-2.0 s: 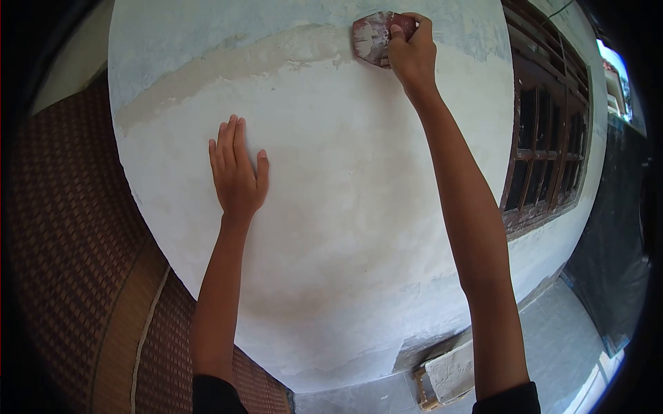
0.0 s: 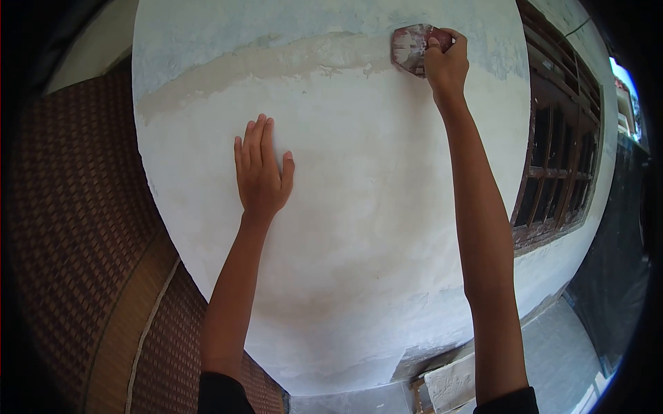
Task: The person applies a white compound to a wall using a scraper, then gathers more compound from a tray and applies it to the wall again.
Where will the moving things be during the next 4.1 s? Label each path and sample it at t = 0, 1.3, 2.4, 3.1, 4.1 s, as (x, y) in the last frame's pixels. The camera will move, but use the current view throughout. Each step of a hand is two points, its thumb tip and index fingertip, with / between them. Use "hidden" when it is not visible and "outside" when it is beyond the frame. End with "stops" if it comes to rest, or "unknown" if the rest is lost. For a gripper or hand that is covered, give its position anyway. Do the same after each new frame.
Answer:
red plastic scraper: (418, 50) (411, 43) (431, 57) (448, 107) (499, 366)
right hand: (424, 40)/(434, 32) (424, 34)/(432, 27) (438, 48)/(447, 42) (466, 101)/(468, 97) (507, 361)/(505, 361)

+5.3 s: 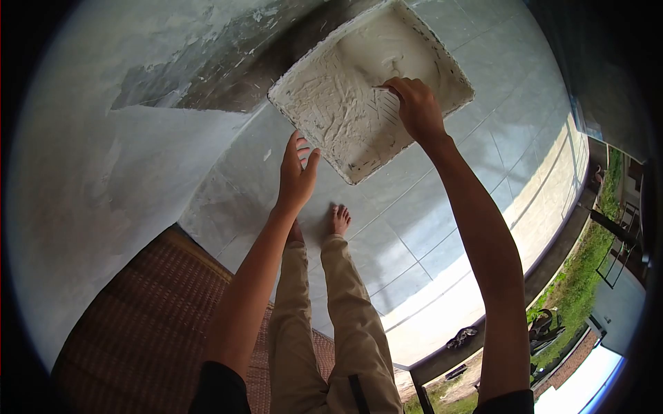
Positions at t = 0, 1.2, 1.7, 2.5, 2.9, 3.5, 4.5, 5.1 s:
red plastic scraper: (387, 87) (387, 125) (384, 125) (388, 128) (391, 127) (404, 112) hidden hidden
left hand: (316, 151)/(297, 131) (318, 151)/(297, 132) (320, 153)/(298, 132) (321, 155)/(299, 133) (321, 155)/(300, 134) (283, 141)/(270, 113) unknown
right hand: (396, 91)/(387, 86) (398, 121)/(387, 121) (386, 116)/(374, 119) (384, 124)/(378, 122) (384, 125)/(376, 122) (407, 94)/(393, 92) unknown

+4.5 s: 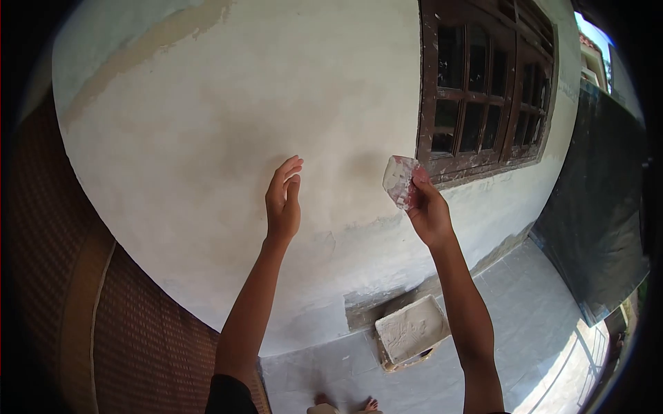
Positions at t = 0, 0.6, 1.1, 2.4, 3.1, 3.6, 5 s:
red plastic scraper: (403, 183) (272, 37) (222, 13) (236, 32) (218, 30) outside outside
left hand: (295, 175)/(299, 158) (163, 112)/(161, 92) (172, 105)/(159, 80) (177, 106)/(163, 81) unknown
right hand: (417, 178)/(409, 166) (283, 28)/(276, 24) (237, 19)/(219, 3) (245, 41)/(229, 33) (236, 25)/(222, 21) outside outside

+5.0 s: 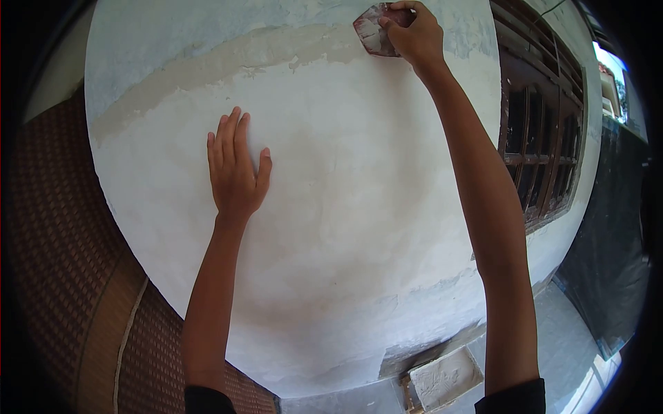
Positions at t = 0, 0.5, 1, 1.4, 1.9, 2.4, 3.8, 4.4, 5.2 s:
red plastic scraper: (382, 30) (376, 26) (366, 38) (374, 36) (386, 30) (349, 41) (383, 45) (359, 35) (385, 30)
right hand: (380, 20)/(388, 13) (379, 15)/(389, 10) (376, 23)/(386, 16) (382, 25)/(393, 17) (380, 23)/(392, 17) (360, 28)/(373, 19) (385, 33)/(402, 25) (371, 24)/(384, 15) (384, 18)/(396, 13)

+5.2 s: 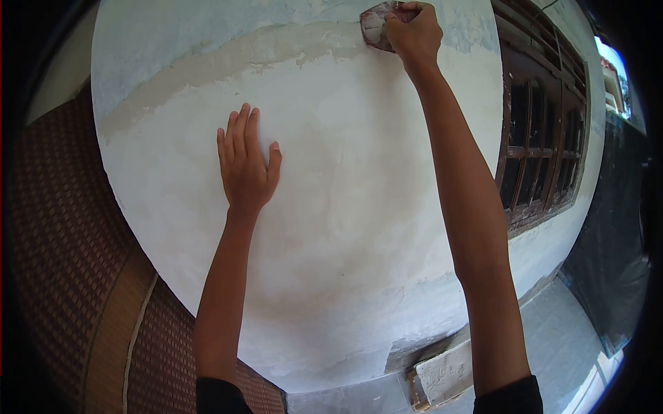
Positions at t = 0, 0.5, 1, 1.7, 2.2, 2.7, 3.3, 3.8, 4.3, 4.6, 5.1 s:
red plastic scraper: (387, 27) (368, 30) (363, 29) (401, 36) (378, 36) (404, 35) (376, 42) (418, 35) (435, 54) (464, 121) (503, 294)
right hand: (387, 15)/(398, 10) (376, 18)/(385, 13) (375, 16)/(385, 13) (394, 23)/(411, 19) (385, 25)/(402, 18) (398, 23)/(416, 20) (377, 32)/(396, 26) (409, 23)/(427, 22) (437, 46)/(457, 46) (473, 114)/(472, 109) (511, 291)/(511, 285)

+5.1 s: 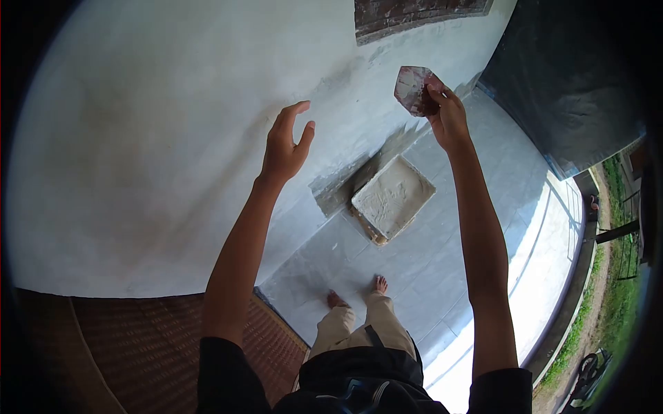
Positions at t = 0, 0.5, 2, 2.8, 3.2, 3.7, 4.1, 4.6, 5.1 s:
red plastic scraper: (418, 91) (422, 185) (401, 206) (400, 213) (401, 212) (401, 212) (404, 210) (403, 193) (399, 86)
left hand: (311, 124)/(308, 104) (371, 213)/(368, 205) (377, 227)/(365, 219) (377, 227)/(366, 219) (377, 227)/(366, 220) (377, 227)/(367, 220) (377, 229)/(367, 222) (356, 200)/(349, 189) (243, 113)/(227, 85)
right hand: (430, 85)/(427, 79) (427, 180)/(425, 177) (403, 203)/(399, 203) (400, 208)/(395, 211) (399, 211)/(395, 211) (399, 212)/(395, 211) (401, 208)/(397, 207) (407, 187)/(400, 183) (416, 82)/(399, 72)

